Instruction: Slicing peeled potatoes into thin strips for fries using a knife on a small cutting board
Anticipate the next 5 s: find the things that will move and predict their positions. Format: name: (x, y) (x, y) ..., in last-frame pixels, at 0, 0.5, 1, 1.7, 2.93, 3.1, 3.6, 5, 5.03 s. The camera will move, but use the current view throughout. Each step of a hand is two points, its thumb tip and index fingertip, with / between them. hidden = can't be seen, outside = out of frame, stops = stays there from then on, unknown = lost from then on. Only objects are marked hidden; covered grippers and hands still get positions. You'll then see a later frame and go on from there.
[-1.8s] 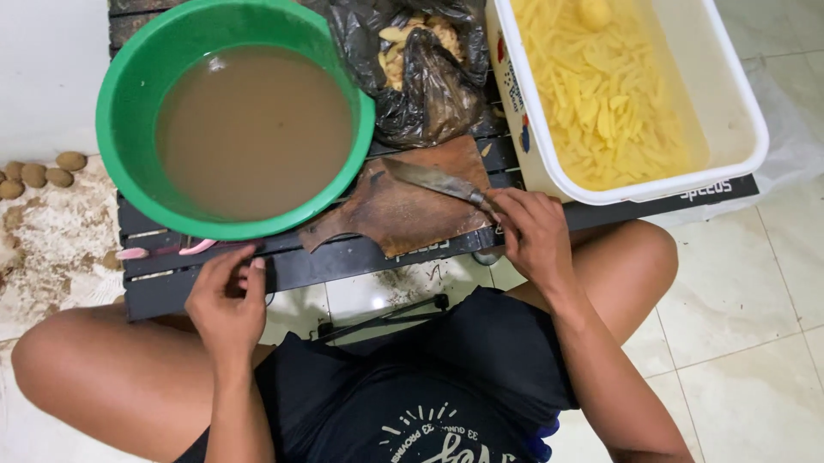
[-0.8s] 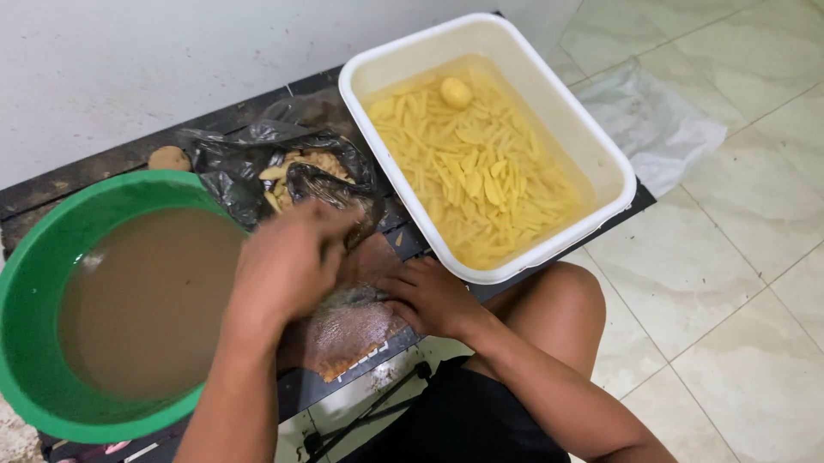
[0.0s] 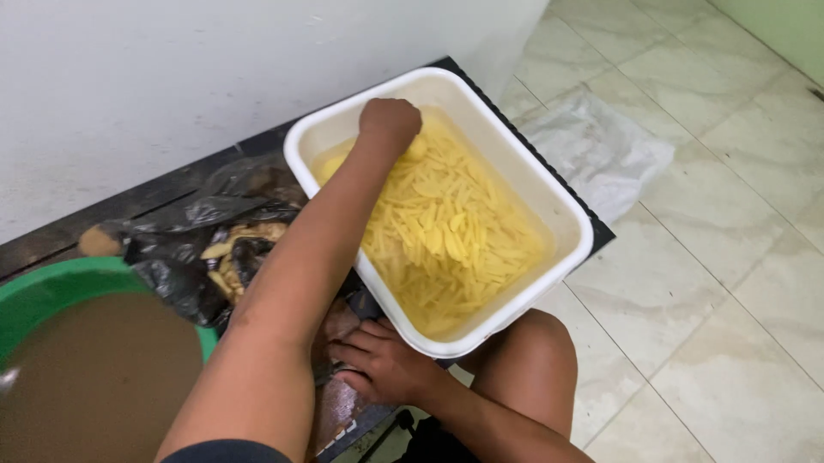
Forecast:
peeled yellow potato: (412, 145) (404, 147) (391, 150) (387, 204) (384, 210) (384, 212) (393, 221) stops
left hand: (405, 120)/(400, 129) (393, 170)/(392, 160) (391, 185)/(390, 136) (395, 232)/(389, 181) (392, 238)/(383, 194) (386, 239)/(388, 197) (399, 244)/(396, 205) (407, 248)/(399, 188) (408, 247)/(396, 186)
right hand: (342, 374)/(330, 352) (339, 369)/(327, 343) (334, 384)/(326, 345) (337, 394)/(327, 361) (334, 390)/(336, 365) stops

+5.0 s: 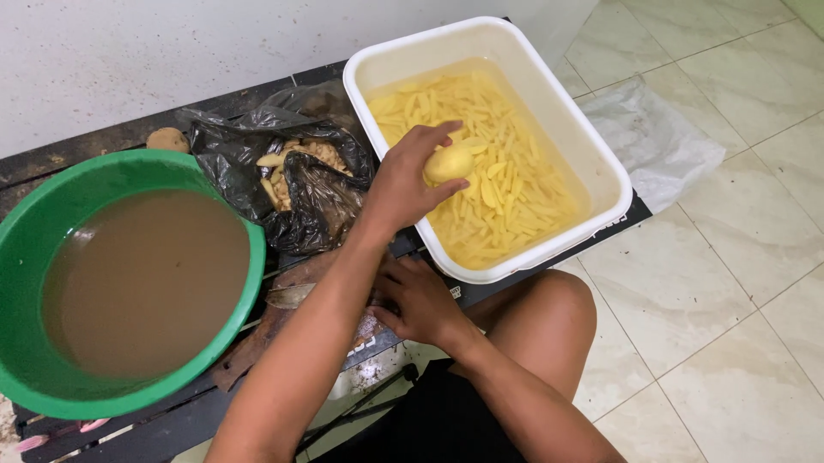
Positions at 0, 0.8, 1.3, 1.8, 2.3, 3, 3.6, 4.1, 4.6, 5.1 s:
peeled yellow potato: (449, 163) (441, 162) (447, 162) (384, 229) (297, 317) (302, 303) stops
kitchen knife: (296, 296) (296, 296) (296, 296) (332, 306) (370, 316) (326, 346) (329, 344) (331, 342) (335, 340) (326, 342)
left hand: (459, 191)/(460, 128) (450, 190)/(447, 121) (457, 191)/(451, 129) (408, 251)/(382, 201) (311, 317)/(291, 295) (304, 308)/(295, 281) (305, 303)/(289, 280) (301, 301)/(287, 279) (302, 300)/(289, 278) (306, 298)/(294, 279)
right hand: (370, 311)/(376, 296) (370, 313)/(375, 297) (371, 313)/(376, 299) (387, 308)/(390, 286) (407, 340)/(405, 316) (349, 385)/(356, 340) (353, 375)/(360, 334) (353, 375)/(363, 336) (359, 373)/(363, 334) (353, 378)/(355, 335)

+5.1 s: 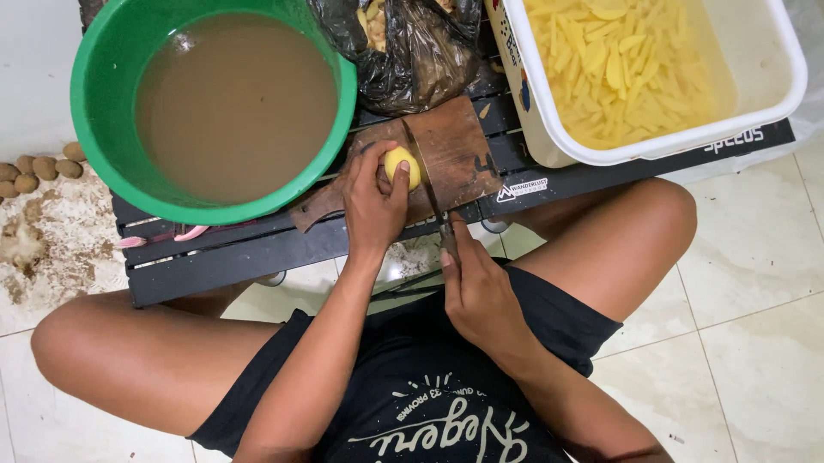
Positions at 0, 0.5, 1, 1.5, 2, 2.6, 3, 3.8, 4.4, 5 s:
kitchen knife: (435, 207) (432, 209) (432, 209) (424, 200) (420, 196) (421, 188) (427, 206) (424, 204) (426, 196) (435, 203)
right hand: (446, 253)/(451, 215) (443, 263)/(446, 219) (445, 276)/(455, 233) (439, 269)/(449, 226) (434, 262)/(445, 223) (427, 234)/(438, 201) (439, 273)/(450, 234) (432, 258)/(447, 222) (433, 243)/(443, 212) (442, 255)/(451, 221)

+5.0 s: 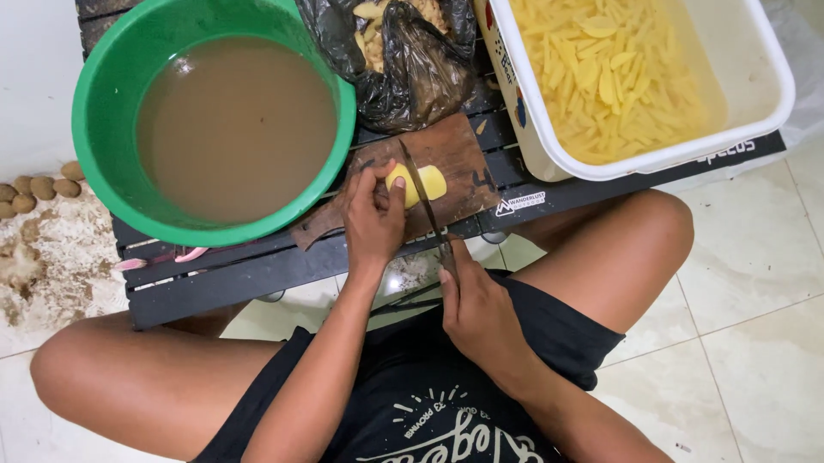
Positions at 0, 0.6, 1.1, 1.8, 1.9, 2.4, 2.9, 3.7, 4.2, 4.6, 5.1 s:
kitchen knife: (433, 223) (429, 229) (424, 228) (419, 216) (420, 214) (421, 215) (419, 214) (418, 211) (419, 208) (420, 220) (425, 229)
right hand: (441, 273)/(449, 239) (444, 292)/(454, 251) (436, 293)/(448, 252) (431, 276)/(444, 239) (431, 275)/(443, 238) (426, 268)/(437, 231) (426, 265)/(438, 232) (422, 259)/(435, 224) (421, 247)/(433, 211) (428, 275)/(440, 239) (433, 283)/(443, 248)

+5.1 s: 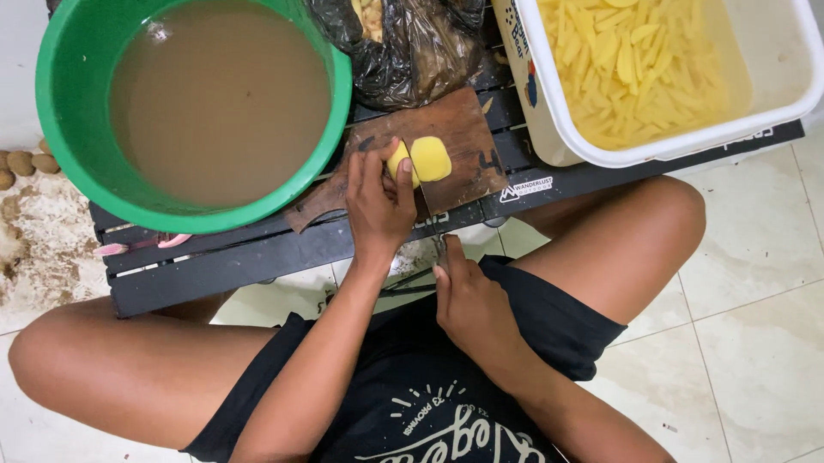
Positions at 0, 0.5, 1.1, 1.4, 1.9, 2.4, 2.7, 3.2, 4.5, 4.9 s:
kitchen knife: (429, 215) (438, 216) (432, 212) (430, 212) (428, 209) (425, 198) (424, 195) (450, 188) (431, 212) (426, 207)
right hand: (436, 272)/(447, 236) (446, 262)/(454, 227) (446, 283)/(458, 239) (444, 285)/(457, 242) (438, 275)/(448, 235) (426, 244)/(439, 204) (429, 242)/(441, 206) (464, 244)/(473, 209) (440, 274)/(451, 234) (435, 267)/(447, 230)

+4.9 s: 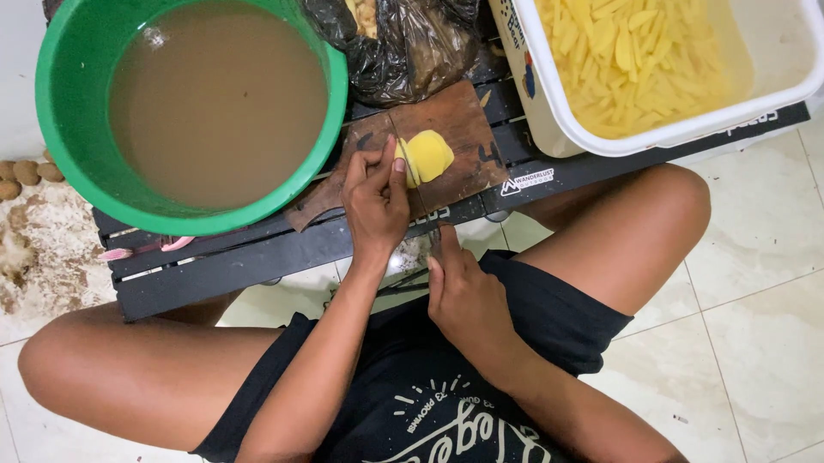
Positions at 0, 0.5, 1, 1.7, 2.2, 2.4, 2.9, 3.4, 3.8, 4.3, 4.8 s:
kitchen knife: (422, 202) (420, 193) (432, 211) (465, 218) (435, 216) (431, 214) (428, 209) (423, 201) stops
right hand: (432, 262)/(444, 224) (425, 242)/(436, 204) (443, 266)/(451, 230) (483, 289)/(491, 244) (447, 274)/(457, 235) (439, 275)/(452, 235) (439, 271)/(450, 231) (431, 259)/(444, 222) (431, 255)/(442, 218) (428, 255)/(439, 220) (428, 243)/(441, 208)

